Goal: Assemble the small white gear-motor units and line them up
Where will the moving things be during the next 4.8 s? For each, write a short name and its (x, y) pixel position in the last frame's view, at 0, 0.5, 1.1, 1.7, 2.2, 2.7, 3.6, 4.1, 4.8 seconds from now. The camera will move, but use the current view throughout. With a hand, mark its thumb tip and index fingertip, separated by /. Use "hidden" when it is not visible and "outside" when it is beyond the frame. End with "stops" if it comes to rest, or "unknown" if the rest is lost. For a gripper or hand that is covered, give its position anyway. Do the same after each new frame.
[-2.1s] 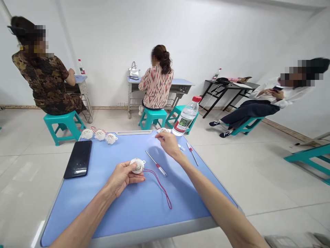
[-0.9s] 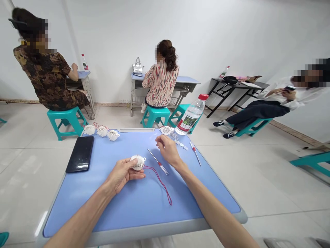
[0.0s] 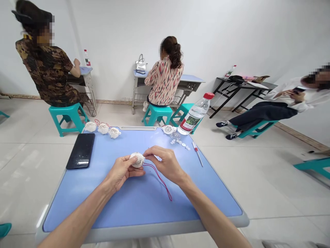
right hand: (149, 154)/(143, 158) (148, 157)/(141, 160) (147, 158)/(141, 161) (147, 159)/(139, 159) (146, 160)/(140, 160) (147, 158)/(139, 161) (148, 166)/(140, 169) (147, 169)/(143, 174) (149, 168)/(144, 174)

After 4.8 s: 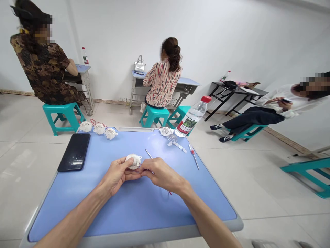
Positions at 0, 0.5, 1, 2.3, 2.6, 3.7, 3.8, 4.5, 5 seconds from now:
right hand: (145, 172)/(140, 178) (144, 171)/(141, 178) (145, 172)/(137, 176) (145, 160)/(140, 164) (146, 160)/(140, 165) (146, 161)/(140, 164) (146, 161)/(140, 165) (148, 161)/(141, 164) (147, 164)/(140, 168)

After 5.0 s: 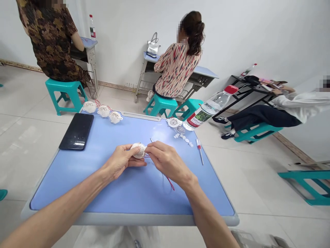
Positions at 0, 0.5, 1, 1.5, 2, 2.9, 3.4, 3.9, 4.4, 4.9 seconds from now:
right hand: (151, 151)/(143, 154) (151, 151)/(143, 152) (151, 152)/(143, 154) (149, 152)/(145, 154) (148, 152)/(148, 155) (152, 153)/(150, 153) (149, 153)/(150, 155) (150, 153)/(148, 157) (148, 153)/(151, 158) (153, 152)/(148, 150)

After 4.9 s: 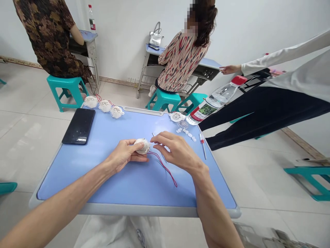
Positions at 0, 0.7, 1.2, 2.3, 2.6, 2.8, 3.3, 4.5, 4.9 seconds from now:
right hand: (155, 145)/(149, 144) (152, 147)/(148, 152) (153, 147)/(148, 151) (151, 146)/(151, 149) (154, 146)/(150, 148) (152, 146)/(151, 151) (149, 144)/(149, 147) (174, 132)/(166, 131) (175, 129)/(169, 136)

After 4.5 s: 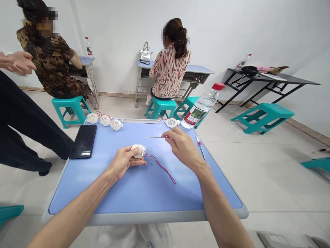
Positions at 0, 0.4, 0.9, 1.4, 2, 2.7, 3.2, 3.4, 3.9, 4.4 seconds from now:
small screwdriver with clear and red handle: (161, 137) (158, 142) (152, 144) (150, 144) (150, 144) hidden hidden hidden hidden hidden
right hand: (169, 138)/(162, 139) (167, 136)/(163, 143) (155, 140)/(160, 150) (154, 141)/(160, 151) (154, 142)/(159, 152) (153, 143)/(159, 154) (151, 144)/(159, 152) (151, 145)/(158, 152) (150, 145)/(155, 151) (148, 147)/(156, 153)

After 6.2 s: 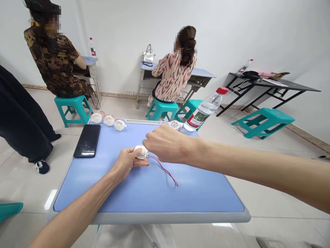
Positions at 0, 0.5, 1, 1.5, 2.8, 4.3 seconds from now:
right hand: (157, 147)/(155, 150) (158, 145)/(161, 152) (155, 146)/(162, 152) (158, 145)/(165, 154) (155, 148)/(164, 154) (156, 145)/(163, 149)

